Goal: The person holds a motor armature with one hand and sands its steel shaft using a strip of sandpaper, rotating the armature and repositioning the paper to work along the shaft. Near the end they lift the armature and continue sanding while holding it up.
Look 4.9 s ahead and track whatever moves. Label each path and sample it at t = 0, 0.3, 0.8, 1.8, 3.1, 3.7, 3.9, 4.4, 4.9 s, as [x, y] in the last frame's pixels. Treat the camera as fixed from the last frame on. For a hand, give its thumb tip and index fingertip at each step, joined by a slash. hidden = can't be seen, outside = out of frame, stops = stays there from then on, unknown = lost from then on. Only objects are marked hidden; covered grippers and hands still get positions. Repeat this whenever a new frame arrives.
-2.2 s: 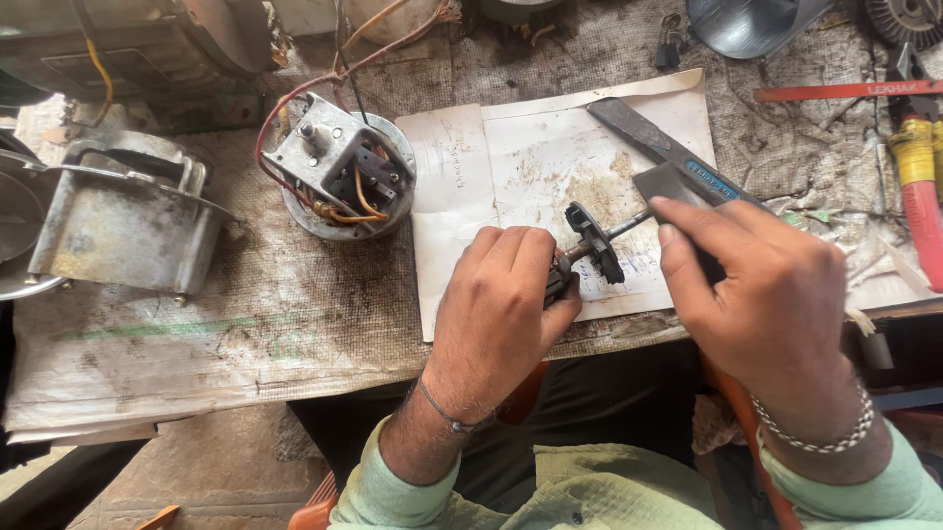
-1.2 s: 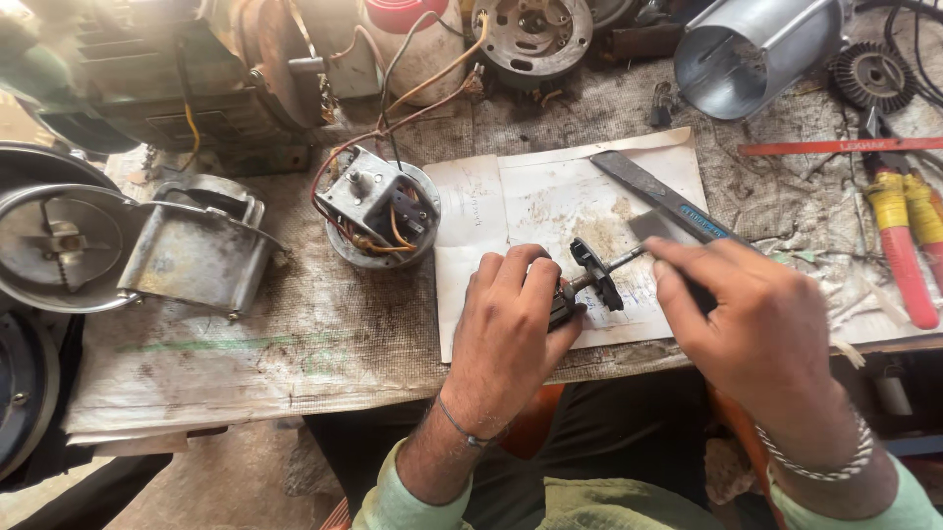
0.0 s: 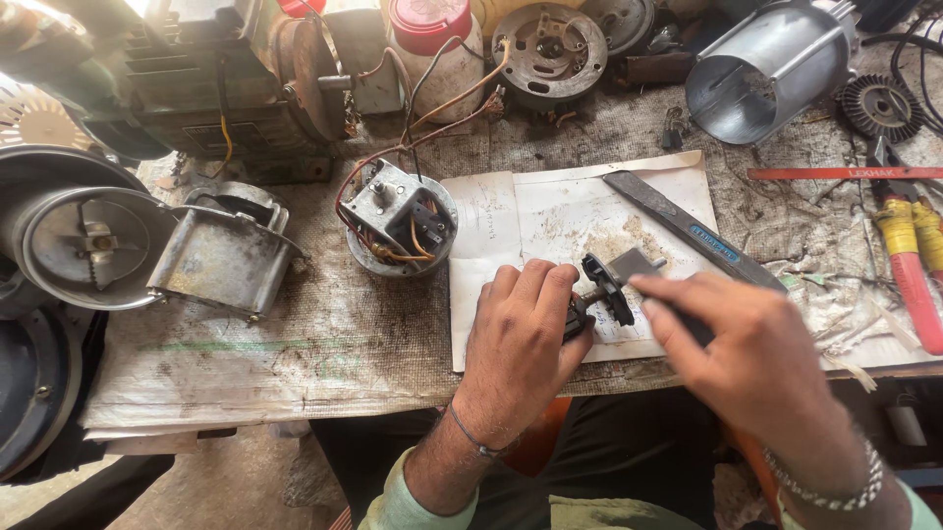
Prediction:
motor armature with steel shaft and fan disc: [581, 306] [580, 304] [580, 305] [581, 305] [572, 291] [574, 284] [571, 280] [579, 289] [570, 288]
dark folded sandpaper strip: [659, 296] [677, 276] [664, 279] [662, 291] [666, 279] [650, 290] [659, 284] [657, 285] [719, 269]
left hand: [584, 334]/[572, 278] [582, 336]/[572, 277] [582, 337]/[572, 279] [585, 334]/[573, 278] [585, 308]/[566, 278] [594, 307]/[566, 273] [596, 303]/[561, 269] [593, 320]/[575, 280] [591, 320]/[506, 262]
right hand: [650, 308]/[641, 277] [669, 293]/[665, 266] [655, 298]/[654, 271] [657, 306]/[648, 272] [651, 297]/[643, 266] [640, 311]/[635, 274] [649, 301]/[646, 271] [649, 311]/[645, 274] [699, 280]/[702, 232]

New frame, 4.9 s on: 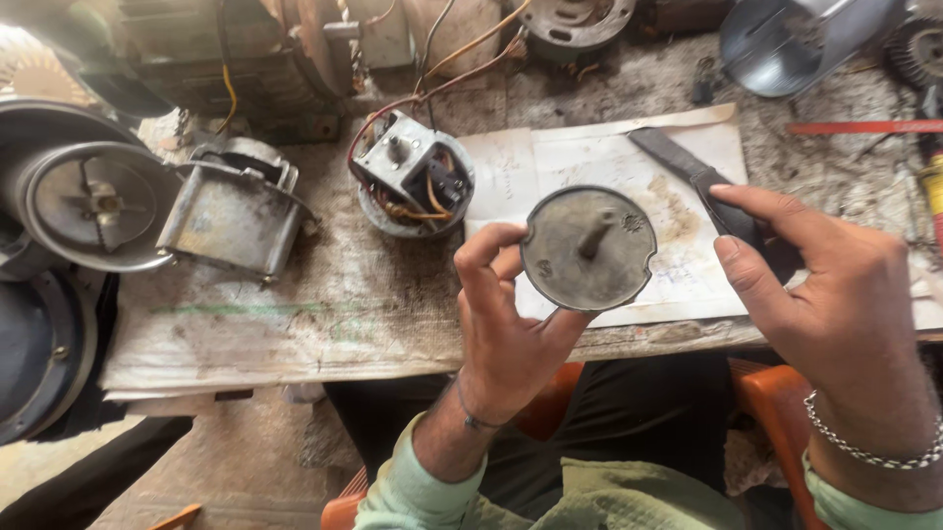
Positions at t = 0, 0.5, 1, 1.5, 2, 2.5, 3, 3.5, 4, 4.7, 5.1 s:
motor armature with steel shaft and fan disc: [588, 252] [580, 250] [602, 265] [611, 270] [598, 261] [597, 266] [603, 292] [553, 271] [538, 254] [598, 257] [586, 261]
dark folded sandpaper strip: [744, 233] [711, 239] [700, 227] [699, 227] [691, 228] [687, 229] [677, 226] [672, 228] [676, 228] [706, 208] [703, 220]
left hand: [608, 285]/[522, 224] [632, 295]/[539, 197] [611, 298]/[550, 205] [625, 303]/[561, 207] [617, 294]/[554, 198] [611, 296]/[550, 203] [620, 314]/[553, 237] [607, 284]/[518, 209] [559, 285]/[461, 197] [603, 283]/[552, 201] [592, 321]/[537, 207]
right hand: [722, 243]/[727, 194] [695, 257]/[702, 197] [682, 248]/[693, 193] [675, 254]/[683, 202] [668, 256]/[680, 197] [659, 255]/[681, 190] [656, 251]/[678, 184] [650, 253]/[675, 185] [650, 251]/[674, 189] [675, 231]/[710, 170] [662, 248]/[689, 192]

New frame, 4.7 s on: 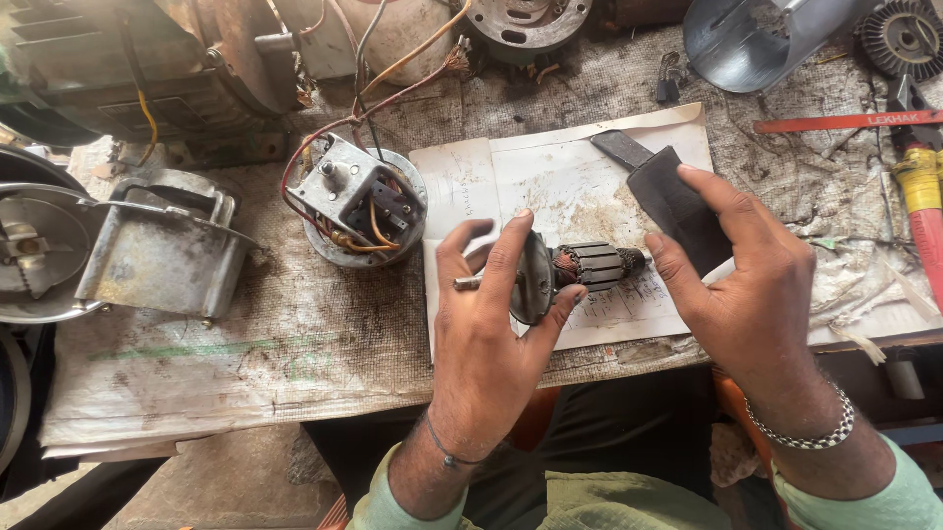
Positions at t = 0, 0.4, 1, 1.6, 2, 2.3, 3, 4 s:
motor armature with steel shaft and fan disc: [570, 268] [558, 273] [553, 278] [551, 268] [550, 265] [550, 263] [539, 251] [522, 255]
dark folded sandpaper strip: [681, 211] [679, 222] [693, 211] [671, 226] [662, 240] [673, 239] [732, 184] [737, 202]
left hand: [578, 295]/[519, 212] [568, 334]/[504, 220] [601, 340]/[592, 270] [541, 297]/[567, 241] [547, 287]/[567, 234] [550, 287]/[569, 235] [547, 274]/[550, 218] [537, 279]/[523, 226]
right hand: [651, 235]/[683, 171] [638, 252]/[662, 194] [637, 251]/[669, 185] [648, 237]/[655, 200] [637, 252]/[639, 221] [654, 249]/[657, 222] [677, 249]/[735, 137] [664, 265]/[746, 153]

